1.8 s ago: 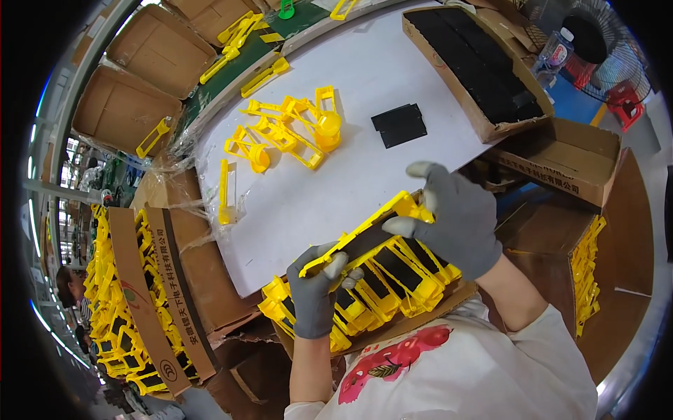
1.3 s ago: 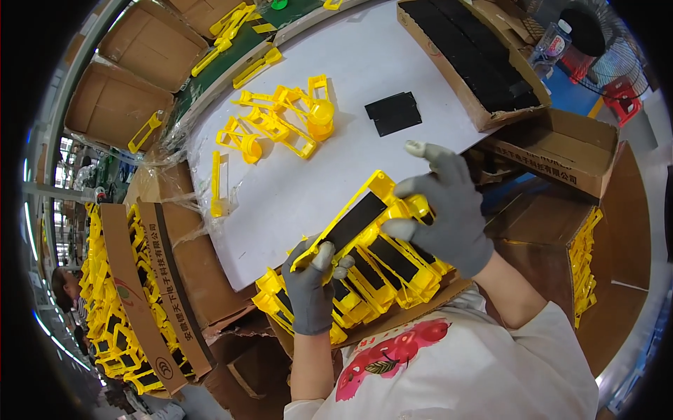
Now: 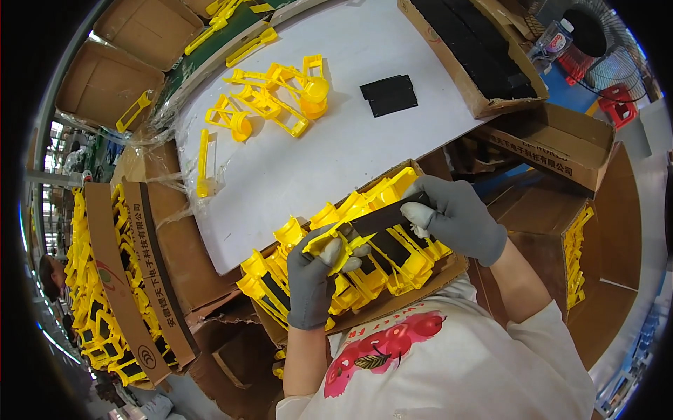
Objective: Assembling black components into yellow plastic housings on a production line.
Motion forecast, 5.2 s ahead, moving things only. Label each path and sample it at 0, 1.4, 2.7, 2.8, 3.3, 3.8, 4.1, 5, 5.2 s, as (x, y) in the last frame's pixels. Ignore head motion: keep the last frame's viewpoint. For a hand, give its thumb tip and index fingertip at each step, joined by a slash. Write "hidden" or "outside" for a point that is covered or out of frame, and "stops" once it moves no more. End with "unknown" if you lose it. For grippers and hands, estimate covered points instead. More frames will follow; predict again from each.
yellow plastic housing: (363, 218) (364, 286) (381, 240) stops
yellow plastic housing: (205, 163) (205, 163) (191, 174) (193, 168) (318, 216) (354, 232) (363, 255) (314, 278) (314, 278)
black rectangular strip: (385, 217) hidden (385, 243) stops
black rectangular strip: hidden hidden hidden hidden (374, 201) (363, 234) (351, 247) (318, 283) (318, 283)
left hand: (335, 243)/(338, 222) (347, 294)/(346, 281) (186, 188)/(184, 189) (182, 189)/(182, 187) (291, 244)/(295, 226) (329, 254)/(329, 235) (347, 273)/(348, 257) (276, 246)/(254, 217) (242, 135)/(215, 119)
right hand: (406, 209)/(407, 205) (389, 275)/(397, 260) (396, 113)/(393, 98) (395, 115)/(392, 100) (384, 174)/(383, 171) (370, 221)/(379, 208) (389, 243)/(409, 190) (407, 262)/(403, 225) (408, 193)/(409, 172)

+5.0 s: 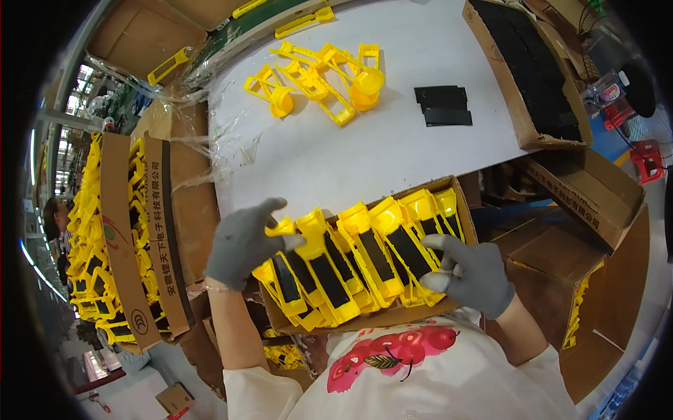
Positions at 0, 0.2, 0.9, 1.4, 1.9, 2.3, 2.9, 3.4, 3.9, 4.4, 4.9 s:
yellow plastic housing: (259, 87) (259, 87) (241, 145) (327, 188) (362, 210) (388, 230) (384, 239) (373, 293) (364, 279) stops
yellow plastic housing: (276, 92) (276, 92) (276, 92) (276, 92) (276, 92) (276, 92) (276, 92) (276, 92) (276, 92) (256, 106) (331, 187)
black rectangular strip: hidden hidden (442, 118) (454, 110) (407, 195) (397, 236) (399, 238) (382, 264) (368, 284) stops
black rectangular strip: hidden hidden hidden hidden (450, 139) (450, 139) (450, 139) (450, 139) (450, 139) (446, 138) (424, 157)
left hand: (297, 236)/(279, 201) (280, 112)/(254, 90) (231, 158)/(232, 144) (298, 220)/(302, 201) (333, 234)/(337, 213) (358, 248)/(364, 227) (363, 256)/(364, 238) (356, 291)/(343, 258) (284, 128)/(261, 122) (243, 119)/(242, 118) (300, 214)/(305, 197)
right hand: (428, 280)/(432, 241) (445, 211)/(448, 189) (455, 126)/(462, 108) (469, 124)/(472, 116) (438, 196)/(437, 183) (414, 232)/(423, 219) (418, 241)/(443, 206) (405, 306)/(415, 290) (435, 215)/(442, 196) (443, 147)/(443, 125) (447, 148)/(450, 139)

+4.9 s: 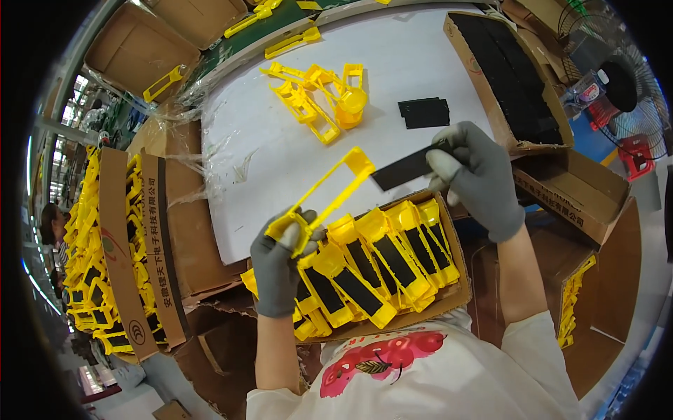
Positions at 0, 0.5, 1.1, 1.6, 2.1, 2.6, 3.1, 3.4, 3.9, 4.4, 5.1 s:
yellow plastic housing: (321, 199) (363, 226) (368, 237) (383, 288) (384, 271) (393, 254) stops
yellow plastic housing: (293, 102) (293, 102) (293, 102) (293, 102) (293, 102) (291, 127) (284, 180) (280, 184) (369, 220) (382, 236) (397, 283)
yellow plastic housing: (319, 122) (319, 122) (319, 122) (319, 122) (319, 122) (316, 140) (322, 177) stops
black rectangular strip: (406, 168) (385, 227) (388, 238) (390, 259) (392, 274) (400, 251) stops
black rectangular strip: hidden hidden hidden hidden hidden hidden (419, 124) (437, 131) (398, 220) (394, 241) hidden
left hand: (292, 225)/(296, 210) (335, 250)/(340, 231) (350, 258)/(352, 240) (366, 281)/(355, 250) (290, 127)/(276, 126) (286, 107)/(283, 96) (265, 168)/(260, 161) (249, 193)/(252, 175) (340, 241)/(344, 222) (364, 255)/(365, 240) (388, 280)/(388, 269)
right hand: (428, 160)/(430, 151) (403, 216)/(407, 206) (402, 231)/(429, 200) (408, 304)/(423, 289) (413, 328)/(424, 287) (440, 185)/(443, 173) (424, 132)/(424, 116) (439, 128)/(436, 125) (416, 219)/(411, 210) (407, 237)/(413, 226) (435, 285)/(444, 279)

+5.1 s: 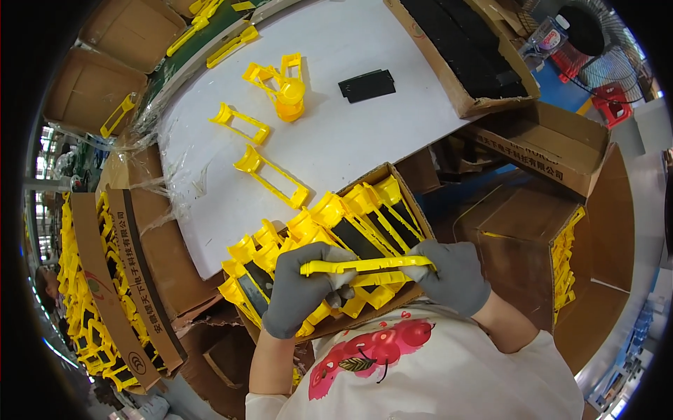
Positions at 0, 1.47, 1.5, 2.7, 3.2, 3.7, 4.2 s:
yellow plastic housing: (368, 270) (402, 247) (402, 247) (402, 247) (402, 247) (402, 247) hidden
yellow plastic housing: (271, 176) (266, 188) (264, 190) (343, 231) (358, 255) (332, 255) (385, 247)
black rectangular strip: hidden (364, 82) (364, 84) (351, 236) (348, 248) (346, 258) (390, 251)
left hand: (351, 271)/(350, 259) (249, 183)/(238, 177) (247, 186)/(237, 182) (315, 254)/(321, 233) (336, 265)/(337, 246) (313, 245)/(301, 227) (370, 228)/(350, 178)
right hand: (404, 268)/(414, 260) (387, 92)/(386, 80) (387, 95)/(387, 82) (377, 226)/(384, 214) (396, 252)/(404, 220) (414, 262)/(430, 247) (416, 236)/(430, 231)

